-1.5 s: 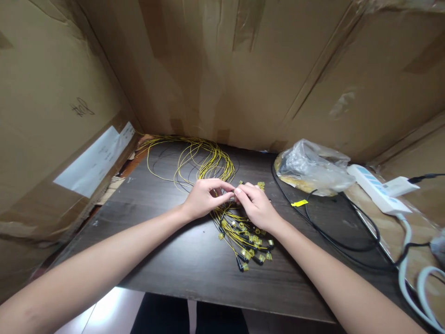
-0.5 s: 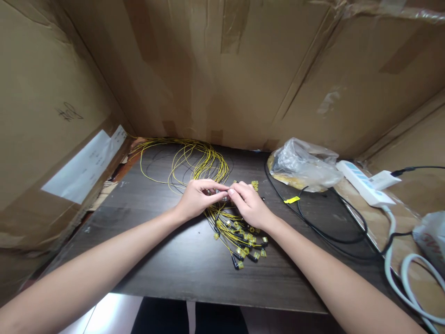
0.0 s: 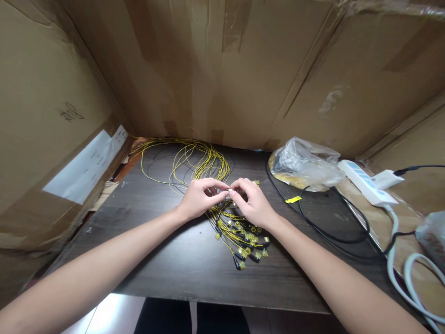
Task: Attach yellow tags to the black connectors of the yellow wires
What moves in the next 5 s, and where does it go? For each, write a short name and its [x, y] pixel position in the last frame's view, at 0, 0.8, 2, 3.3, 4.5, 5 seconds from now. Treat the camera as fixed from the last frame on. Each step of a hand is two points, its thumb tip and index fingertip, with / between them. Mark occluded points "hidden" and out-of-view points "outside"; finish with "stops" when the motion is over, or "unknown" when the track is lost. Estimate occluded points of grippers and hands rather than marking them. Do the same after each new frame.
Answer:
right hand: [229, 192]/[230, 195] [229, 191]/[229, 195] [232, 188]/[235, 203] stops

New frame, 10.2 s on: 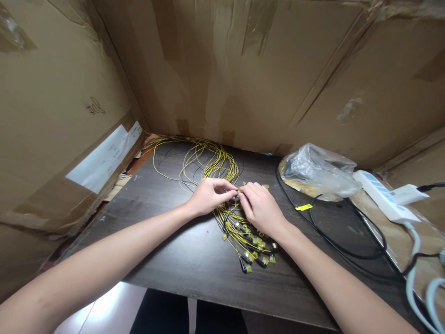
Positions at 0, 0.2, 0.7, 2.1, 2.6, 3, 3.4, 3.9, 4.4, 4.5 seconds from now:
yellow wire with black connector and yellow tag: [238, 192] [239, 191] [239, 191] [239, 193] [238, 193] [239, 194] [254, 203] [265, 199] stops
left hand: [236, 194]/[237, 193] [236, 194]/[237, 193] [238, 194]/[239, 189] [237, 194]/[239, 185] [237, 194]/[237, 179] [239, 200]/[242, 192] [240, 202]/[244, 199] [247, 233]/[256, 212] [247, 226]/[252, 206] [246, 225]/[251, 203]
right hand: [239, 194]/[238, 199] [239, 194]/[238, 200] [240, 193]/[237, 197] [241, 194]/[240, 196] [241, 197]/[234, 193] [241, 194]/[237, 194] [264, 175]/[262, 177] [277, 168]/[291, 188] [278, 182]/[270, 178] [277, 186]/[266, 181]

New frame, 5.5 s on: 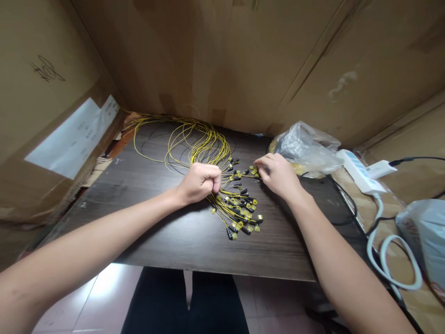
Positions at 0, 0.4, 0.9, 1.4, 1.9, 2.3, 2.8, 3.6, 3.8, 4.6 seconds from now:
left hand: [208, 181]/[215, 193] [210, 188]/[211, 199] [218, 176]/[234, 167] [215, 172]/[229, 181] [226, 175]/[230, 170] [234, 183]/[234, 176] [227, 180]/[228, 179] [236, 197]/[235, 199] [234, 191]/[232, 195] [235, 188]/[233, 189]
right hand: [259, 167]/[252, 166] [255, 167]/[247, 168] [249, 170]/[242, 171] [247, 171]/[240, 172] [239, 171]/[240, 166] [233, 179]/[240, 178] [243, 178]/[245, 187] [243, 188]/[243, 188] [242, 184]/[243, 183] [237, 177]/[233, 174]

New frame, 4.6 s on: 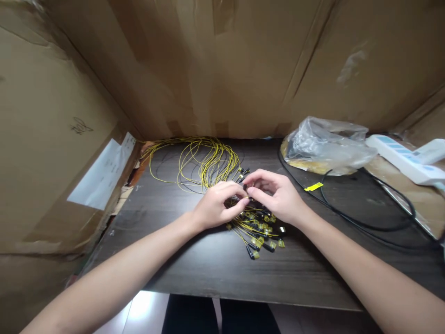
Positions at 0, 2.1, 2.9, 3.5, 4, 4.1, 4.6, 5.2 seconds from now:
left hand: [247, 201]/[246, 202] [244, 197]/[235, 199] [252, 206]/[251, 207] [238, 186]/[238, 192] [244, 191]/[244, 181] [244, 191]/[246, 179] [239, 184]/[242, 181] [239, 185]/[243, 180]
right hand: [247, 189]/[243, 186] [293, 193]/[283, 200] [257, 170]/[257, 177] [245, 182]/[247, 179] [241, 185]/[245, 180] [240, 186]/[245, 181] [244, 185]/[241, 183] [243, 185]/[239, 184]

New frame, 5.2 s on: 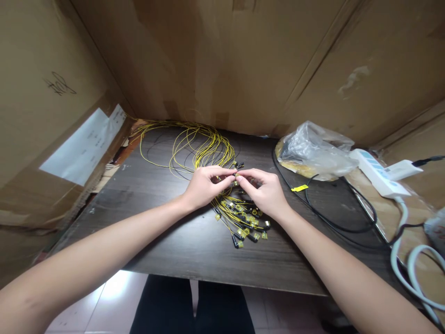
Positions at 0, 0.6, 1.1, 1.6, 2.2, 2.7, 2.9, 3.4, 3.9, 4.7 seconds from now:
right hand: [238, 178]/[233, 177] [237, 179]/[232, 178] [236, 179]/[232, 180] [236, 179]/[233, 180] [238, 179]/[237, 183] [239, 179]/[239, 185] [239, 178]/[242, 188] [239, 179]/[239, 184] [238, 178]/[238, 184] [239, 179]/[241, 191]

